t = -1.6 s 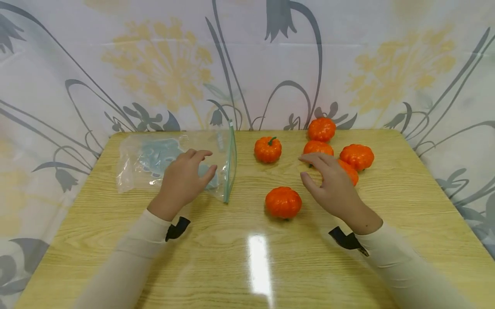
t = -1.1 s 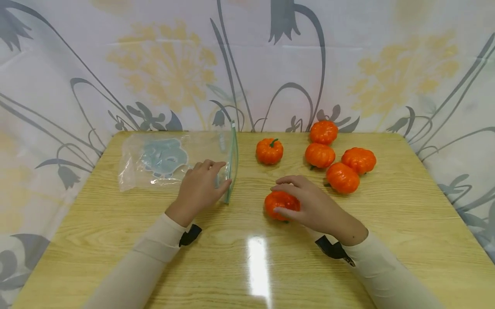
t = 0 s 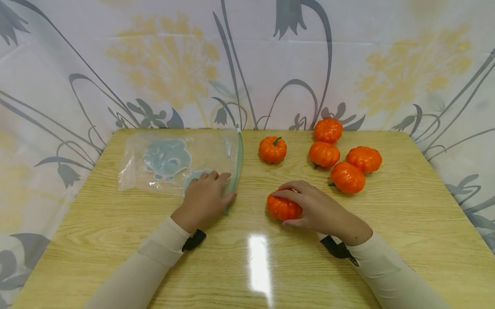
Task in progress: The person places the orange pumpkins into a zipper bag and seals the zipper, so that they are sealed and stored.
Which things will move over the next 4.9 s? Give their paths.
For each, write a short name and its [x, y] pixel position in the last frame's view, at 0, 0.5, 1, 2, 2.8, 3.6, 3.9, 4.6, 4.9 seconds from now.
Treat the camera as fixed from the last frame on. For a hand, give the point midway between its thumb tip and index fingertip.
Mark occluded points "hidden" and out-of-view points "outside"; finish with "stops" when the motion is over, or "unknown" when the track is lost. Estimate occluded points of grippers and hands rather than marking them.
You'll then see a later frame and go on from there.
clear zipper bag with blue print: [181, 163] [184, 171] [184, 180] [187, 185] [188, 185] [185, 190] [184, 191] [190, 192] [190, 192]
small orange pumpkin: [285, 205] [283, 205] [283, 204] [282, 202] [282, 202] [271, 186] [267, 172] [263, 174] [262, 177]
left hand: [236, 184] [240, 194] [245, 201] [244, 216] [244, 196] [247, 194] [245, 195] [250, 197] [250, 192]
right hand: [279, 210] [279, 207] [278, 207] [278, 204] [277, 202] [267, 184] [263, 169] [266, 164] [267, 164]

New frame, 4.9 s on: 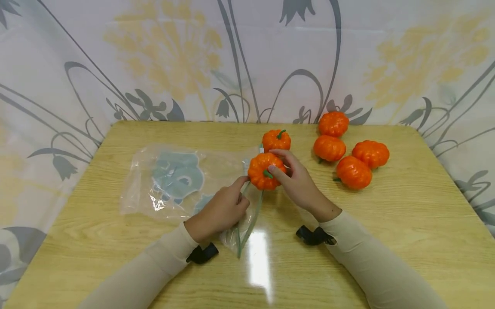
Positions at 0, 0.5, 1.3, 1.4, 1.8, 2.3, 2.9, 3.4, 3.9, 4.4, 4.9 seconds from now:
clear zipper bag with blue print: [191, 186] [193, 187] [195, 187] [195, 188] [195, 190] [193, 192] [193, 194] [192, 195] [192, 197] [194, 196] [196, 195]
small orange pumpkin: [266, 172] [268, 170] [270, 172] [271, 172] [271, 173] [271, 175] [268, 174] [265, 177] [262, 179] [259, 180] [257, 182]
right hand: [271, 158] [273, 158] [274, 159] [274, 159] [275, 159] [273, 161] [274, 162] [268, 167] [264, 177] [263, 179] [261, 181]

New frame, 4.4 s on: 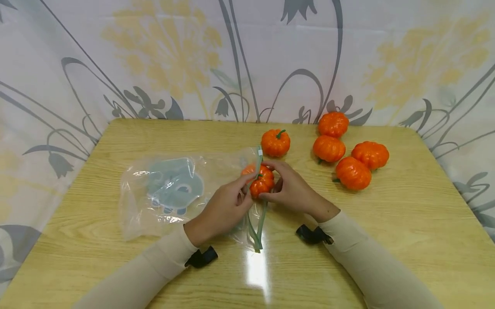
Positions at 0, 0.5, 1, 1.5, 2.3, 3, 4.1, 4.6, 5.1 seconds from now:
right hand: [262, 179] [260, 181] [259, 182] [260, 179] [261, 180] [271, 169] [286, 142] [281, 139] [278, 140]

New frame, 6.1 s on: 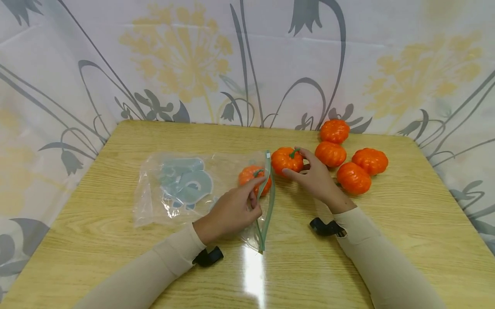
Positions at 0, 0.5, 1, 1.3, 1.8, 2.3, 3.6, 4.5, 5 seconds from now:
small orange pumpkin: [254, 181] [254, 181] [254, 181] [251, 179] [246, 178] [243, 179] [236, 180] [233, 178] [231, 178]
small orange pumpkin: [287, 162] [288, 169] [285, 174] [284, 176] [280, 179] [277, 180] [271, 187] [266, 188] [264, 186]
right hand: [291, 158] [291, 165] [289, 172] [286, 175] [282, 177] [281, 177] [274, 183] stops

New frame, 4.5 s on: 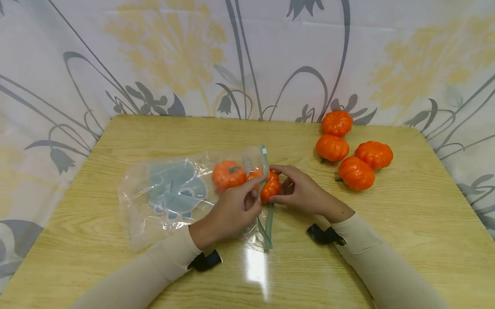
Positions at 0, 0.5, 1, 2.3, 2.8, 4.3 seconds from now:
small orange pumpkin: [229, 176] [227, 175] [224, 174] [218, 173] stops
small orange pumpkin: [264, 185] [262, 184] [259, 182] [251, 177] stops
right hand: [271, 183] [273, 183] [272, 180] [277, 175] [288, 166] [318, 149]

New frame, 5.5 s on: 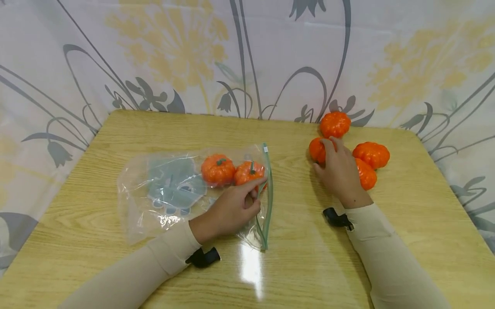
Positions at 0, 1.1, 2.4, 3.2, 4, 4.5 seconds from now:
small orange pumpkin: [251, 175] [251, 175] [251, 175] [251, 175] [244, 180] [241, 181]
small orange pumpkin: [323, 150] [312, 155] [288, 168] [284, 172] [281, 176] [277, 182]
right hand: [320, 153] [308, 149] [287, 159] [285, 163] [281, 167] [278, 172]

